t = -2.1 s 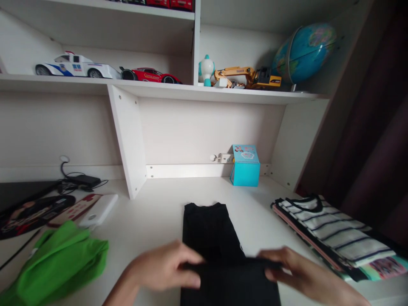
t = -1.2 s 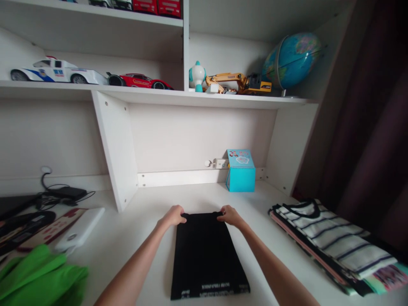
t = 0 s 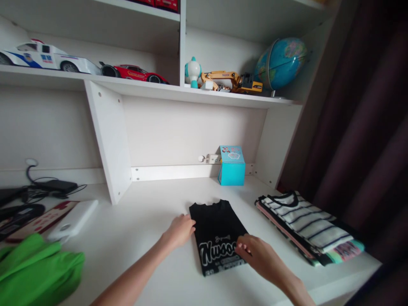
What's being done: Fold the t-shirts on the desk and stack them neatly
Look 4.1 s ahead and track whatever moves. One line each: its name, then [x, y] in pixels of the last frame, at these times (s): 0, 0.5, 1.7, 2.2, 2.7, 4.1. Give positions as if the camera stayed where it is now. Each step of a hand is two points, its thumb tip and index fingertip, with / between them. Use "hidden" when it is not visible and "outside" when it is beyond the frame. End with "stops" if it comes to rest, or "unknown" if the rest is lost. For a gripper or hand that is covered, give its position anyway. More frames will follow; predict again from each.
black t-shirt with white lettering: [218, 236] [221, 237] [310, 227] [299, 223] stops
green t-shirt with beer mug print: [38, 270] [38, 270] [38, 270] [38, 270] outside [220, 236]
left hand: [196, 229]/[198, 231] [203, 228]/[201, 216] [275, 223]/[267, 206] [144, 207]/[143, 203] [25, 254]/[26, 257] [159, 168]/[158, 172]
right hand: [241, 242]/[239, 245] [238, 227]/[237, 224] [301, 203]/[300, 195] unknown

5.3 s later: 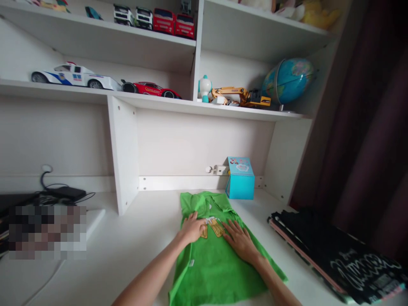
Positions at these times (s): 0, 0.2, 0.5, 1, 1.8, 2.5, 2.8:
green t-shirt with beer mug print: [218, 251] [217, 246] [205, 243] [207, 246] [207, 254] stops
left hand: [205, 226]/[206, 222] [188, 216]/[191, 212] [159, 208]/[157, 208] [193, 223]/[188, 211] [194, 223]/[189, 211] [180, 212]/[177, 213] [178, 217]/[172, 206]
right hand: [225, 233]/[224, 222] [224, 234]/[224, 223] [223, 234]/[223, 223] [224, 225]/[223, 222] [210, 216]/[212, 207] [219, 219]/[222, 210] [220, 219]/[224, 210]

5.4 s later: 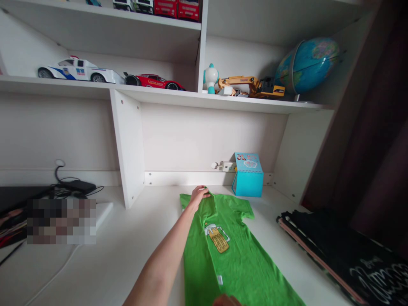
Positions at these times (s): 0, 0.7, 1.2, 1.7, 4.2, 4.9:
green t-shirt with beer mug print: [226, 251] [219, 252] [224, 253] [222, 245] [206, 254] [212, 282]
left hand: [208, 189]/[206, 188] [181, 194]/[181, 191] [204, 213]/[206, 206] [208, 217]/[207, 207] [214, 209]/[208, 199] outside

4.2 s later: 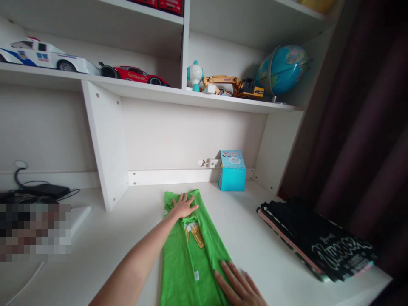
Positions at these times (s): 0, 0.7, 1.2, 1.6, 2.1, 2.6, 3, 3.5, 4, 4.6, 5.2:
green t-shirt with beer mug print: [191, 251] [197, 277] [199, 278] [193, 240] [193, 239] [201, 195] [200, 235] [200, 249] [203, 249] [203, 250] [200, 248]
left hand: [200, 206]/[194, 197] outside/[198, 303] [169, 304]/[171, 281] [177, 212]/[173, 211] [174, 216]/[175, 208] [174, 187]/[178, 182] [204, 263]/[214, 253] [176, 221]/[174, 228] [183, 218]/[180, 217] [187, 218]/[184, 217] [179, 221]/[176, 219]
right hand: outside/[217, 278] outside/[221, 294] [256, 295]/[244, 273] [204, 207]/[207, 211] [206, 210]/[208, 210] [219, 209]/[220, 206] [220, 230]/[214, 225] [218, 270]/[215, 280] [223, 232]/[224, 232] [221, 221]/[222, 217] [221, 229]/[224, 227]

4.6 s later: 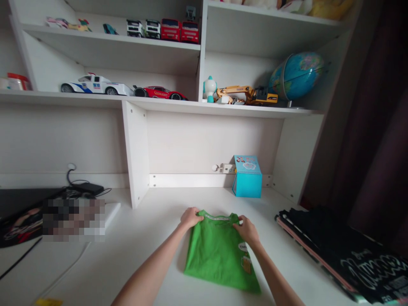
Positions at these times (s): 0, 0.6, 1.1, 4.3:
green t-shirt with beer mug print: [219, 251] [216, 248] [247, 261] hidden
left hand: [202, 219]/[200, 218] [196, 220]/[193, 218] [224, 244]/[222, 227] [159, 276]/[165, 273]
right hand: [236, 225]/[237, 221] [236, 231]/[239, 230] [268, 248]/[267, 246] [176, 219]/[180, 219]

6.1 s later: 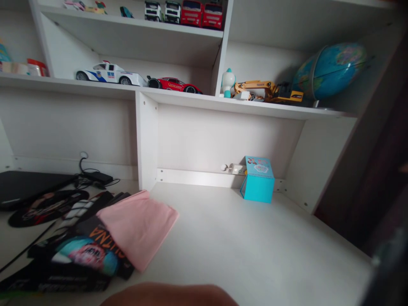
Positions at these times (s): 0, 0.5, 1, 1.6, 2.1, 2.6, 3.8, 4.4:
green and gray striped t-shirt: hidden [270, 157] [243, 254] [244, 257] [248, 249] [267, 259] [234, 250] [221, 229]
left hand: outside/[240, 297] [201, 139]/[210, 133] [205, 285]/[213, 269] [190, 288]/[200, 256] [185, 277]/[194, 256] [183, 210]/[186, 206] [205, 206]/[207, 202] [187, 201]/[185, 194]

